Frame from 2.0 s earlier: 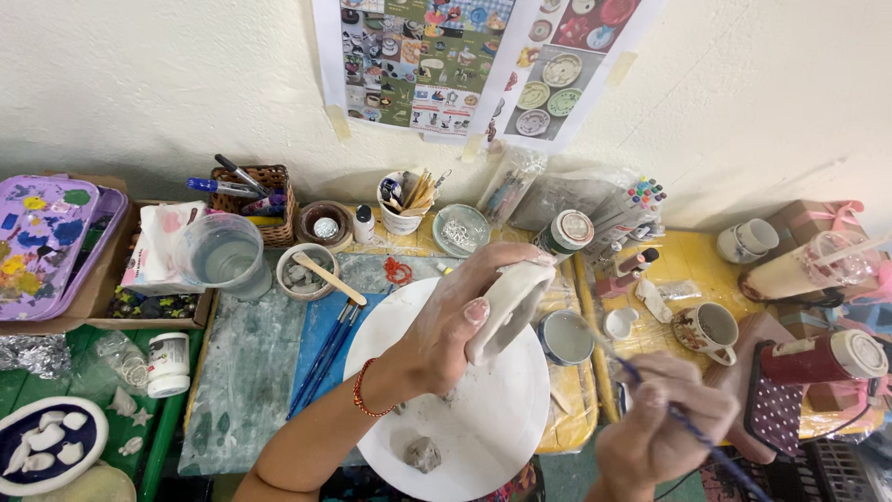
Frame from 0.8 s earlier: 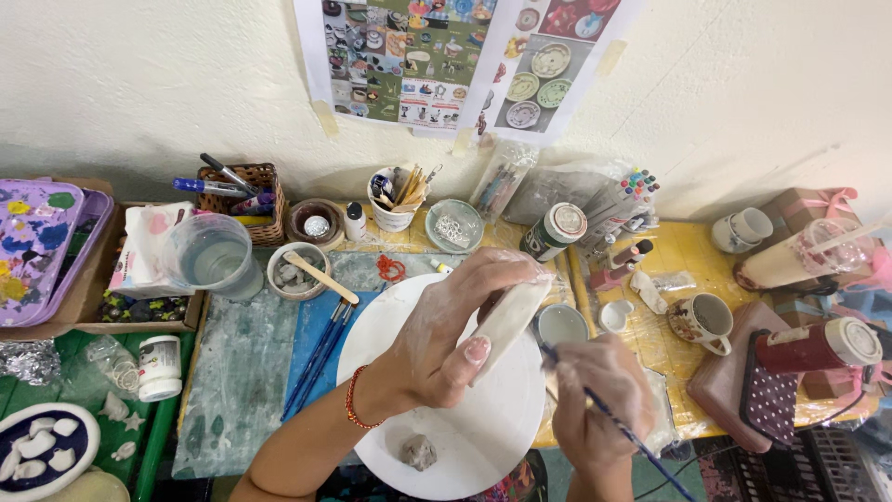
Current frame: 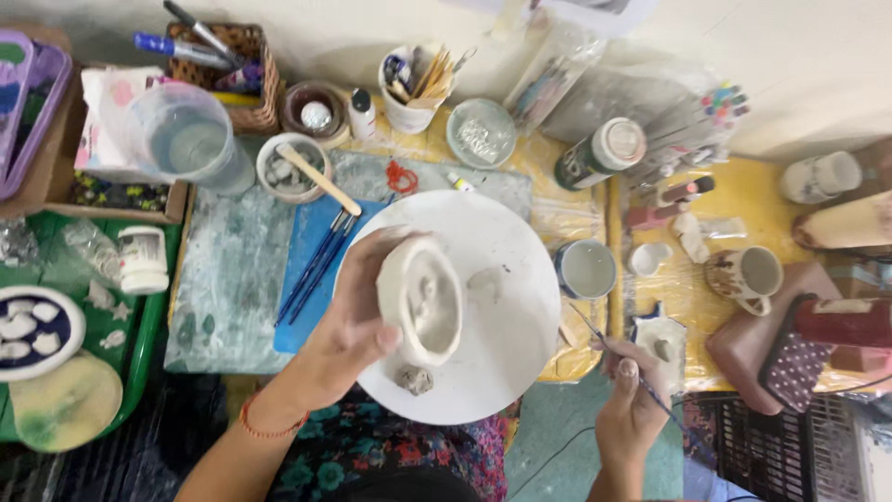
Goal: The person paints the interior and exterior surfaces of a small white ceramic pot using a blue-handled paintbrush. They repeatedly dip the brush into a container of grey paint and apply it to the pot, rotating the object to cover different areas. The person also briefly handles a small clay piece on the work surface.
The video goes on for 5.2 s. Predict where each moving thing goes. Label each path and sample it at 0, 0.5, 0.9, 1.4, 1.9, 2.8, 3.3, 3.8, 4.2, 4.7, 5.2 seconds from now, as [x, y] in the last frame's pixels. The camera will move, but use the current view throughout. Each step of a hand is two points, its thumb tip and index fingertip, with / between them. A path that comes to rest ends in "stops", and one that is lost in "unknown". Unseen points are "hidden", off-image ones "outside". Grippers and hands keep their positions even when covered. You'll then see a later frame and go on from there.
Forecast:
small white clay pot: [422, 300] [526, 378] [513, 379] [497, 365] stops
blue-handled paintbrush: [641, 383] [627, 416] [628, 417] [636, 414] [545, 391] [514, 358] [503, 364] [492, 358] [472, 347] [634, 361] [621, 310]
small grey clay lump: hidden [454, 320] [454, 320] [442, 320] [474, 351] [459, 360] [455, 369] [448, 363] [437, 342] [445, 349] [445, 349]
tiny grey clay piece: hidden hidden hidden hidden hidden hidden hidden [431, 355] [414, 358] [438, 361] [449, 372]
left hand: [406, 332]/[402, 225] [540, 420]/[531, 333] [527, 423]/[531, 350] [439, 341]/[437, 313] [459, 377]/[457, 354] [441, 376]/[445, 352] [443, 376]/[438, 353] [434, 356]/[431, 342] [411, 367]/[411, 352] [425, 366]/[440, 361] [437, 376]/[442, 373]
right hand: [629, 358]/[613, 343] [616, 395]/[602, 373] [619, 402]/[611, 382] [628, 404]/[622, 382] [498, 385]/[514, 370] [460, 378]/[476, 340] [456, 382]/[467, 349] [450, 372]/[459, 341] [443, 366]/[445, 330] [638, 339]/[617, 334] [605, 298]/[616, 309]

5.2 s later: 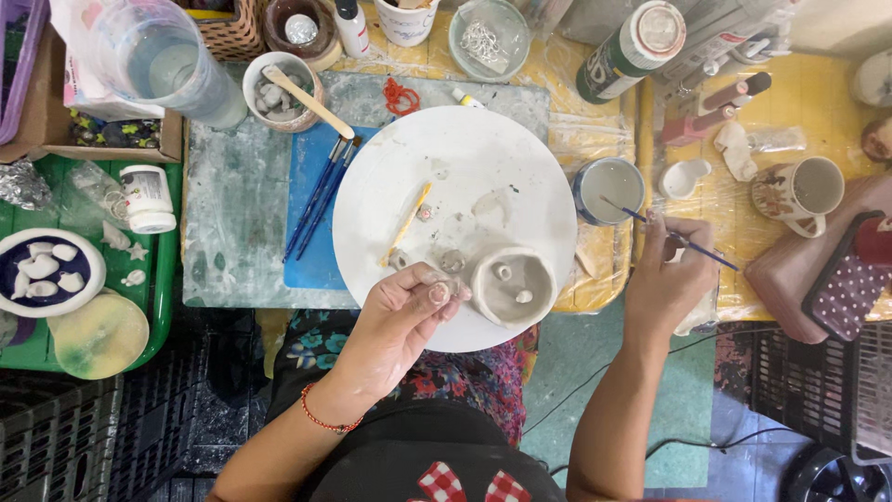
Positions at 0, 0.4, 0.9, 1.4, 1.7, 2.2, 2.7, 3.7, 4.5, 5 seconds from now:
blue-handled paintbrush: [669, 233] [696, 249] [682, 395] [656, 450] [670, 449] [662, 445] [658, 446] [637, 426] [649, 429] [650, 432]
tiny grey clay piece: [454, 290] [496, 287] [543, 336] [536, 346] [528, 329] [519, 332] [518, 345] [516, 344] [519, 367] [525, 388]
left hand: [439, 293]/[446, 291] [491, 292]/[488, 293] [531, 347]/[548, 305] [521, 357]/[543, 332] [509, 340]/[532, 323] [502, 337]/[520, 337] [501, 340]/[507, 351] [499, 343]/[527, 338] [523, 393]/[534, 354] [538, 414]/[538, 371]
right hand: [652, 217]/[662, 232] [698, 228]/[695, 241] [758, 427]/[730, 395] [677, 491]/[712, 448] [719, 496]/[719, 457] [696, 484]/[695, 438] [692, 484]/[689, 438] [643, 452]/[652, 409] [677, 457]/[675, 417] [685, 463]/[678, 423]

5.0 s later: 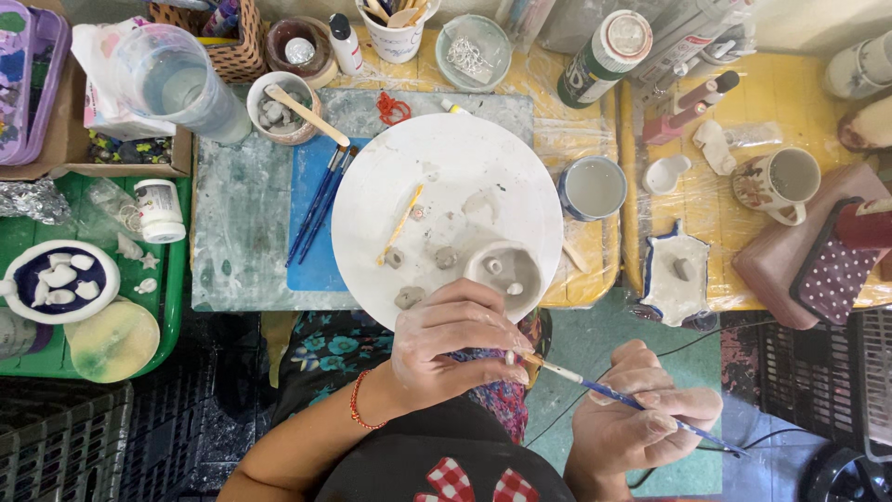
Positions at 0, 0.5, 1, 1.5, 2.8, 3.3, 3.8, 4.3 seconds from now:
blue-handled paintbrush: [633, 403] [636, 403] [639, 404] [639, 405] [640, 411] [652, 412] [645, 418] [660, 418]
tiny grey clay piece: [509, 358] [512, 362] [519, 367] [524, 368] [525, 373] [521, 380] stops
left hand: [522, 384]/[520, 341] [527, 385]/[525, 352] [529, 389]/[532, 357] [531, 391]/[531, 360] [529, 401]/[533, 362] [530, 405]/[524, 370] [533, 407]/[537, 375] [523, 391]/[530, 378]
right hand: [664, 426]/[661, 395] [666, 425]/[654, 397] [670, 424]/[656, 399] [672, 428]/[656, 401] [676, 428]/[665, 402] [704, 432]/[679, 404] [693, 440]/[676, 411] [707, 439]/[685, 411]

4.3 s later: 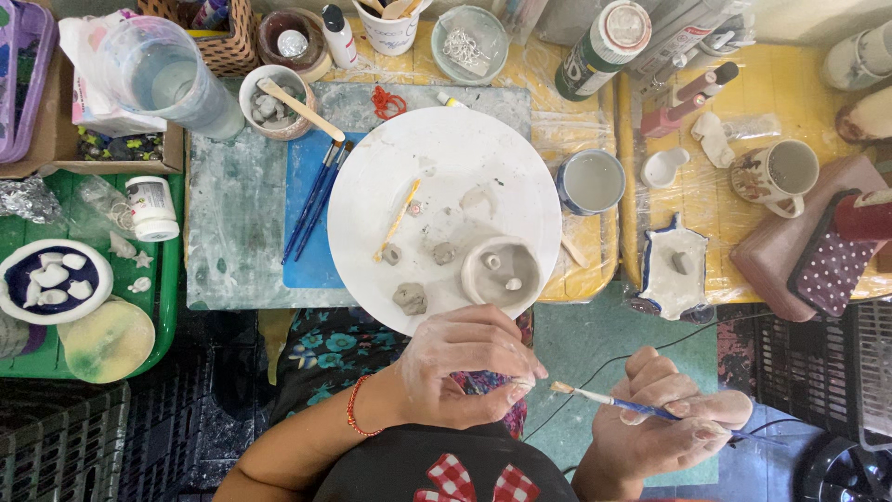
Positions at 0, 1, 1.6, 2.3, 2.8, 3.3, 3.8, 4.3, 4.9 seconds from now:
blue-handled paintbrush: [659, 413] [661, 408] [661, 407] [648, 386] [657, 407] [660, 395] [643, 403] [633, 407] [639, 402]
tiny grey clay piece: [524, 381] [497, 373] [512, 373] [547, 364] [544, 368] stops
left hand: [522, 388]/[529, 375] [523, 381]/[496, 376] [515, 375]/[516, 372] [527, 377]/[543, 362] [532, 375]/[551, 360] [534, 381]/[549, 366] [532, 389]/[539, 377] stops
right hand: [707, 435]/[684, 406] [718, 427]/[683, 405] [717, 423]/[681, 402] [541, 375]/[599, 388] [537, 373]/[590, 411] [544, 374]/[609, 410] [535, 378]/[598, 424] [530, 382]/[599, 426] [535, 388]/[606, 426]

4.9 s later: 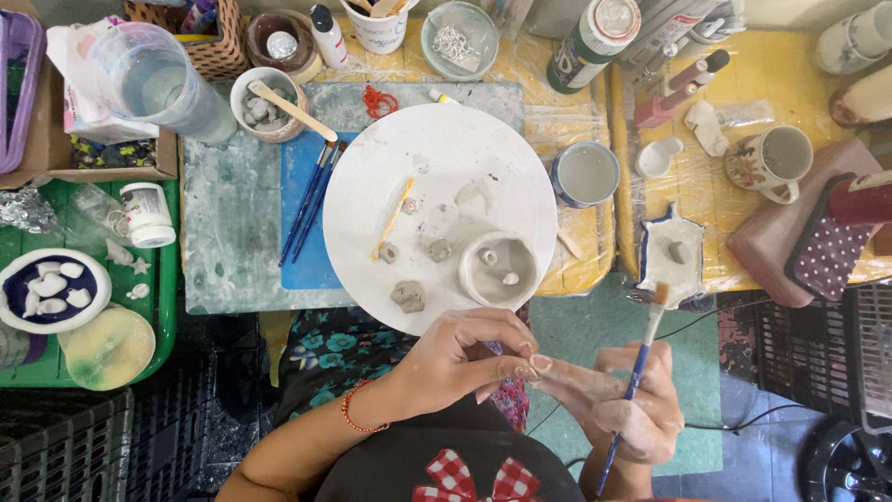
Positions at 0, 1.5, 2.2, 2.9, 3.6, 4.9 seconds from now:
blue-handled paintbrush: [630, 390] [624, 383] [630, 383] [628, 397] [620, 379] [567, 364]
tiny grey clay piece: [532, 367] [540, 356] [548, 357] [549, 370] [543, 356] [447, 300]
left hand: [524, 368]/[533, 367] [531, 358]/[540, 353] [543, 361]/[559, 358] [539, 370]/[556, 367] [536, 356]/[546, 353] [450, 316]/[439, 288]
right hand: [528, 380]/[598, 416] [538, 359]/[597, 400] [552, 359]/[597, 404] [554, 380]/[598, 412] [546, 363]/[589, 394] [573, 376]/[574, 373]

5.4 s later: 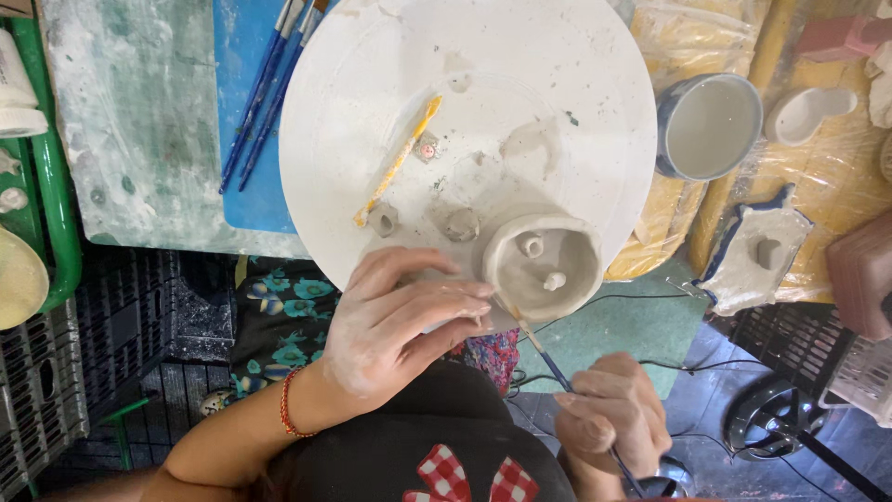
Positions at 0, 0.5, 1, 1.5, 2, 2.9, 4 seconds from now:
blue-handled paintbrush: [578, 400] [573, 400] [619, 410] [648, 416] [674, 380] [670, 382] [684, 375]
left hand: [474, 333]/[474, 302] [474, 325]/[492, 288] [473, 326]/[495, 282] [478, 321]/[499, 279] [483, 322]/[496, 290] stops
right hand: [595, 411]/[576, 392] [570, 402]/[566, 393] [662, 428]/[615, 403] [681, 440]/[641, 395] [720, 382]/[686, 372] [747, 404]/[700, 384] [753, 410]/[705, 381]

